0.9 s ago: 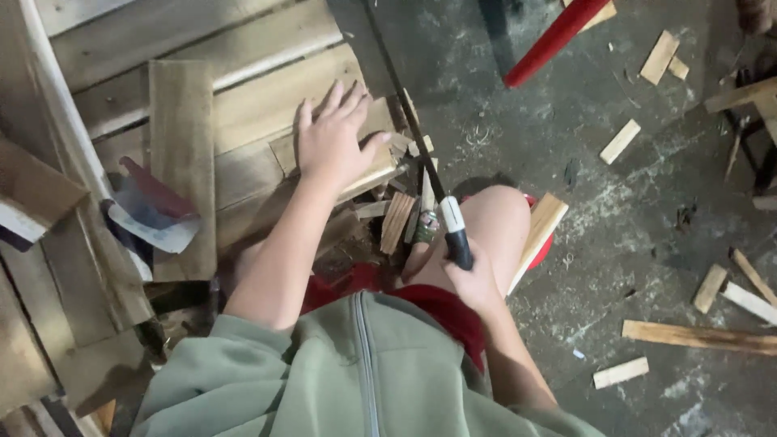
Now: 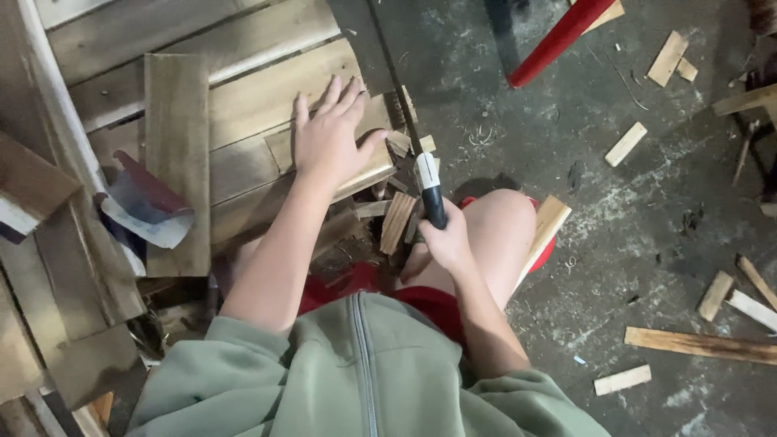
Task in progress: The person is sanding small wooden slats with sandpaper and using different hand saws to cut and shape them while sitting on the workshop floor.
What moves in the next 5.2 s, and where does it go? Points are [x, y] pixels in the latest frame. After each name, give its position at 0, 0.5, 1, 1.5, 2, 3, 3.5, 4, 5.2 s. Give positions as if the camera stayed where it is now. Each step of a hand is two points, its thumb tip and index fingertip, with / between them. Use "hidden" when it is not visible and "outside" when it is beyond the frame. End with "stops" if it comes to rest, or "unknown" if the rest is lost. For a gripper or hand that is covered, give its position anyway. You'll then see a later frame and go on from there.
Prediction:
hand saw with black and white handle: [408, 112] [410, 121] [407, 112] [414, 120] [403, 95] [406, 103] [409, 112] [417, 138] [412, 114]
left hand: [386, 130]/[361, 93] [383, 128]/[360, 92] [386, 131]/[362, 94] [385, 137]/[369, 100] [384, 128]/[363, 94] [390, 130]/[350, 79] [390, 127]/[358, 80] stops
right hand: [424, 225]/[421, 217] [427, 233]/[424, 226] [426, 220]/[425, 213] [423, 231]/[421, 225] [420, 206]/[420, 202] [430, 217]/[428, 209] [432, 225]/[430, 218] [434, 255]/[431, 247] [422, 229]/[420, 220]

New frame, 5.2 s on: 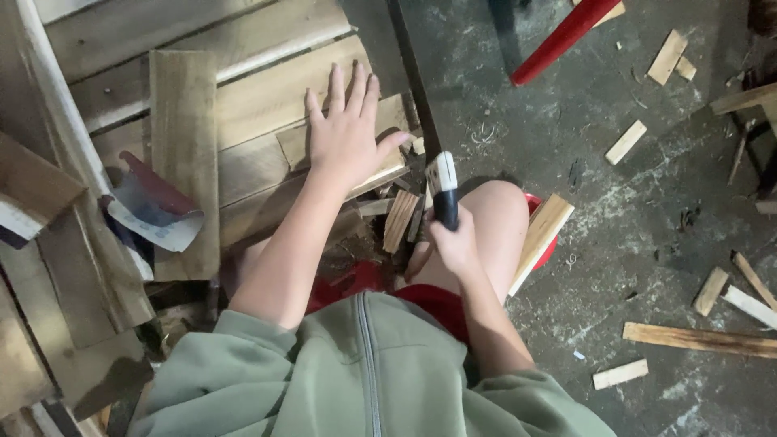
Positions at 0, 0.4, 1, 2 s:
hand saw with black and white handle: [422, 112] [421, 107] [472, 104] [415, 137]
left hand: [409, 132]/[369, 77] [405, 133]/[368, 78] [405, 135]/[369, 79] [402, 108]/[377, 111]
right hand: [432, 227]/[430, 218] [435, 223]/[436, 217] [457, 209]/[456, 193] [410, 204]/[418, 206]

